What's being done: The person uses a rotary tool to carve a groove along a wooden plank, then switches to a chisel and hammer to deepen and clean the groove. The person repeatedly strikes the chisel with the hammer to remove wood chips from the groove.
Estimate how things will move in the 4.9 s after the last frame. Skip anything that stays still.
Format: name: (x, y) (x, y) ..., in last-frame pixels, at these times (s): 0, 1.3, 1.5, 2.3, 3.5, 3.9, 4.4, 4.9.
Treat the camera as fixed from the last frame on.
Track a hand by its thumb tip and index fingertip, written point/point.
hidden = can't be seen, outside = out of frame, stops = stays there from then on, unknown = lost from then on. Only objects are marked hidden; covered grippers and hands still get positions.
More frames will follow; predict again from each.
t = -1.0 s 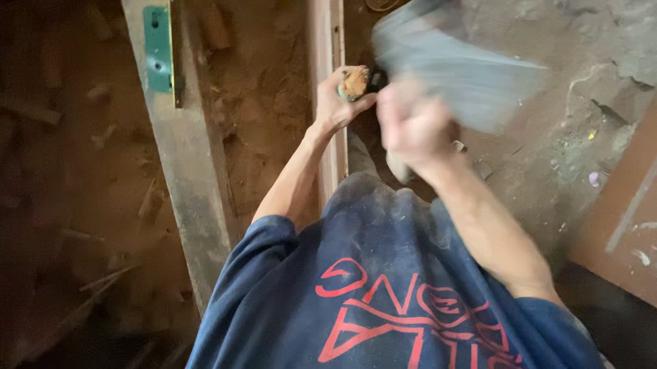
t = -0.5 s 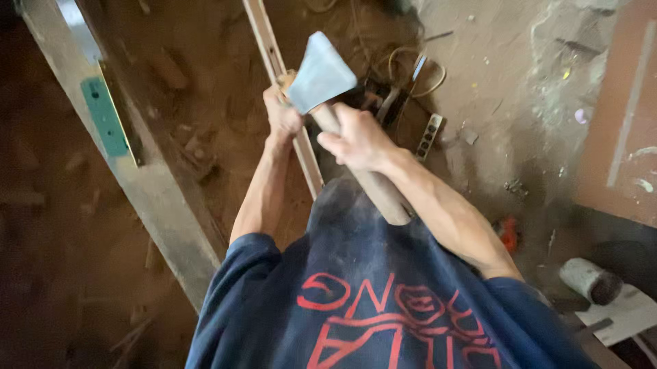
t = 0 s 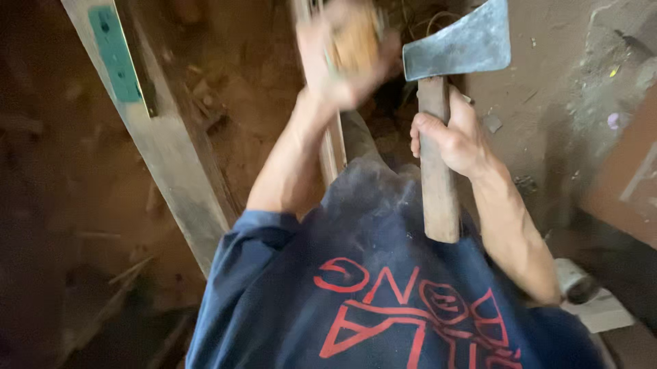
steel hatchet with wooden handle: (441, 103) (392, 131) (422, 153) (393, 117) (413, 105) (420, 81) (378, 86) (377, 96)
chisel with frayed wooden handle: (351, 46) (339, 97) (342, 82) (340, 92) (323, 23) (325, 30) (321, 33) (329, 55)
left hand: (380, 44)/(361, 39) (360, 92)/(349, 77) (358, 81)/(347, 67) (364, 61)/(350, 51) (350, 20)/(340, 21) (351, 23)/(338, 21) (347, 28)/(331, 15) (349, 49)/(338, 32)
right hand: (418, 119)/(421, 99) (372, 140)/(378, 125) (372, 139)/(375, 121) (371, 126)/(382, 85) (384, 120)/(391, 86) (382, 107)/(396, 82) (357, 97)/(366, 79) (355, 106)/(367, 63)

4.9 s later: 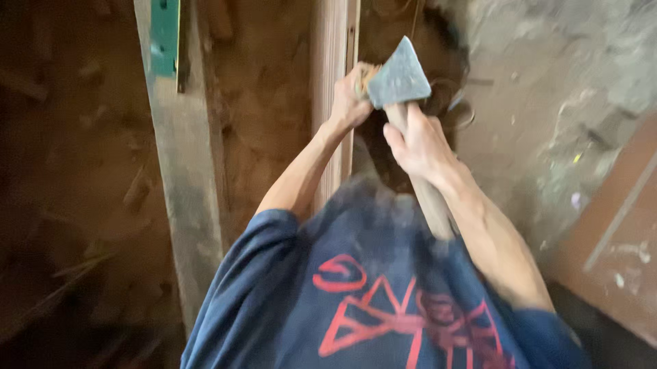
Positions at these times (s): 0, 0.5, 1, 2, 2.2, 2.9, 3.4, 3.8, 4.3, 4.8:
steel hatchet with wooden handle: (407, 118) (397, 115) (436, 129) (434, 122) (435, 123) (493, 84) (542, 66) (493, 55) (474, 58) (446, 80)
chisel with frayed wooden handle: (364, 84) (363, 87) (368, 99) (372, 52) (373, 53) (375, 67) (374, 64) (369, 53) (372, 58) (370, 59)
left hand: (383, 82)/(376, 67) (387, 90)/(376, 77) (387, 92)/(374, 86) (398, 51)/(384, 43) (396, 54)/(384, 47) (398, 72)/(386, 59) (397, 73)/(384, 61) (391, 61)/(378, 52) (394, 67)/(381, 57) (388, 71)/(379, 58)
right hand: (387, 122)/(402, 90) (387, 113)/(402, 99) (415, 133)/(417, 135) (413, 131)/(415, 127) (412, 134)/(416, 132) (431, 89)/(434, 87) (444, 69)/(458, 59) (454, 75)/(461, 72) (446, 76)/(453, 81) (423, 100)/(430, 87)

